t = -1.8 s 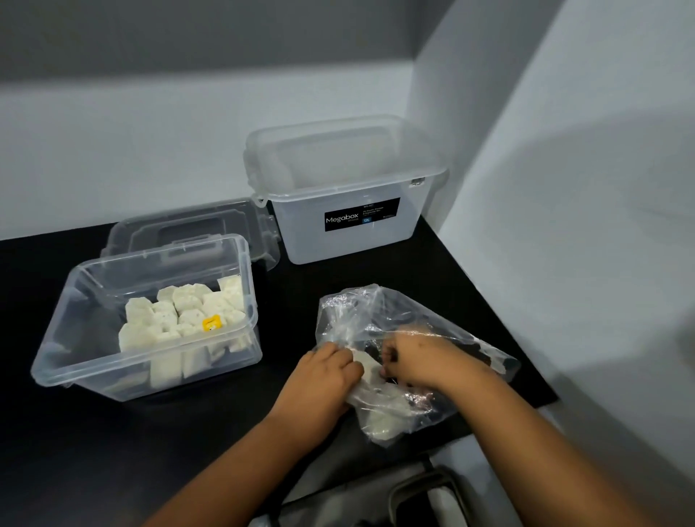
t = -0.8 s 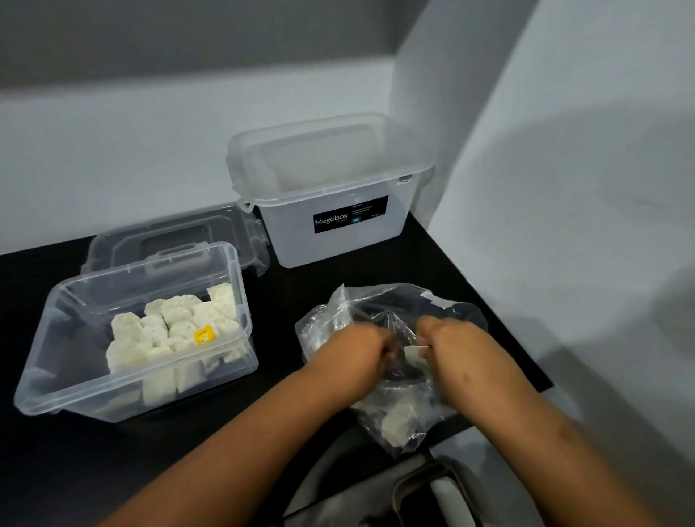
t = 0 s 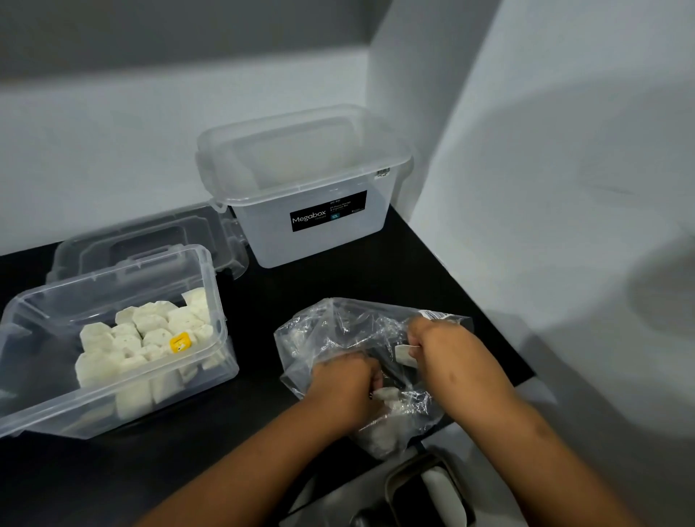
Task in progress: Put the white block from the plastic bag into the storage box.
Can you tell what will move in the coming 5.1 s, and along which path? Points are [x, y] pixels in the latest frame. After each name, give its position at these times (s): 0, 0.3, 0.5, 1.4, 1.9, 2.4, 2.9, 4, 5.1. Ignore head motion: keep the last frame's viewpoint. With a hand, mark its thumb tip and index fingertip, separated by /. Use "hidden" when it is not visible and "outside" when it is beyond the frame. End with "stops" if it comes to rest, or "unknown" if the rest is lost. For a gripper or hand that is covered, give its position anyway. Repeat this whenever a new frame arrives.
clear plastic bag: [375, 367] [369, 366] [368, 364] [366, 364] [317, 365] [317, 365] [317, 365] [317, 365] [370, 356]
small white block: [406, 355] [401, 348] [398, 348] [377, 326] [264, 261] hidden hidden hidden hidden
small white block: [384, 396] [367, 369] [362, 364] [361, 343] [209, 273] [77, 337] [96, 343] hidden hidden
left hand: [387, 394]/[379, 387] [363, 360]/[366, 351] [363, 354]/[363, 338] [362, 329]/[358, 333] [206, 246]/[204, 252] [78, 320]/[75, 321] [95, 329]/[98, 326] [202, 330]/[203, 329] [365, 413]/[374, 376]
right hand: [420, 349]/[419, 343] [416, 341]/[414, 334] [409, 340]/[408, 333] [383, 313]/[384, 311] [259, 240]/[263, 238] [169, 327]/[158, 332] [189, 342]/[190, 338] [294, 298]/[297, 302] [399, 376]/[394, 380]

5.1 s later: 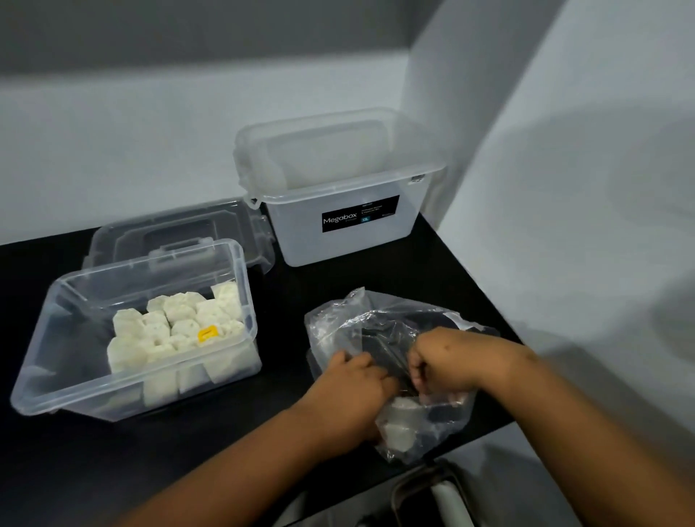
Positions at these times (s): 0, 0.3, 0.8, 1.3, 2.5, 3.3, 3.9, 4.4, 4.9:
clear plastic bag: [396, 364] [406, 349] [398, 355] [393, 373] stops
small white block: hidden hidden [395, 368] [373, 339] [348, 365] [345, 359] [346, 358] [334, 327] [149, 236]
small white block: hidden hidden hidden [356, 397] [356, 397] [382, 380] [377, 383] [351, 345] [168, 254]
left hand: [387, 422]/[398, 385] [378, 423]/[388, 405] [377, 426]/[369, 405] [364, 330]/[361, 337] [335, 355]/[338, 366] [329, 349]/[329, 363] [331, 349]/[331, 360] [327, 316]/[325, 328] [139, 217]/[137, 227]
right hand: [424, 387]/[420, 391] [403, 395]/[396, 393] [401, 357]/[407, 361] [384, 336]/[388, 337] [368, 401]/[355, 396] [388, 379]/[392, 376] [372, 375]/[362, 367] [350, 331]/[354, 332] [193, 234]/[207, 236]

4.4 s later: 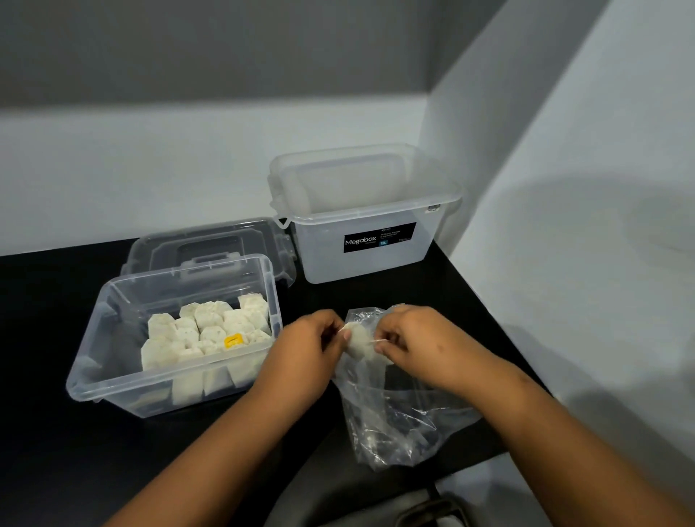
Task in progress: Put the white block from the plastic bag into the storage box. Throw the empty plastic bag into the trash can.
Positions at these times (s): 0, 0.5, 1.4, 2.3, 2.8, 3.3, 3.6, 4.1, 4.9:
small white block: [356, 338] [207, 246] [75, 296] [178, 345] hidden hidden hidden hidden hidden
small white block: [375, 353] [227, 261] [120, 365] [126, 368] hidden hidden hidden hidden hidden
left hand: [350, 328]/[348, 338] [201, 229]/[198, 238] [62, 287]/[61, 285] [180, 334]/[178, 330] [200, 361]/[210, 356] [193, 361]/[202, 349] [195, 358]/[193, 341] [300, 272]/[297, 259] [386, 324]/[366, 330]
right hand: [370, 343]/[374, 345] [242, 247]/[251, 249] [139, 356]/[143, 346] [239, 286]/[247, 265] [249, 289]/[264, 259] [247, 288]/[262, 256] [247, 288]/[262, 257] [335, 268]/[347, 240] [450, 398]/[447, 352]

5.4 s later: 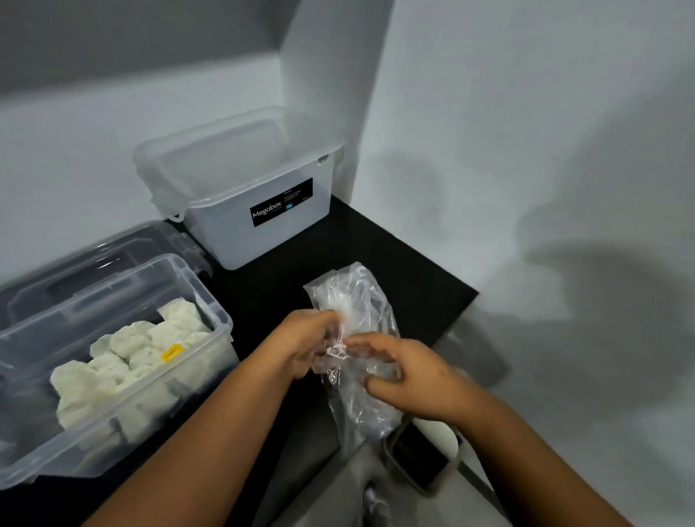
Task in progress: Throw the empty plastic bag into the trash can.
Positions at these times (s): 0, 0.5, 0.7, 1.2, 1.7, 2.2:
clear plastic bag: [354, 348] [483, 379] [534, 405] [553, 436] [467, 452] [424, 466]
left hand: [346, 313]/[346, 323] [462, 359]/[478, 364] [457, 360]/[435, 330] [559, 437]/[537, 394] [462, 463]/[453, 444] [413, 467]/[407, 460]
right hand: [359, 377]/[339, 340] [495, 414]/[486, 385] [552, 441]/[543, 414] [556, 438]/[553, 419] [475, 476]/[473, 459] [422, 475]/[427, 478]

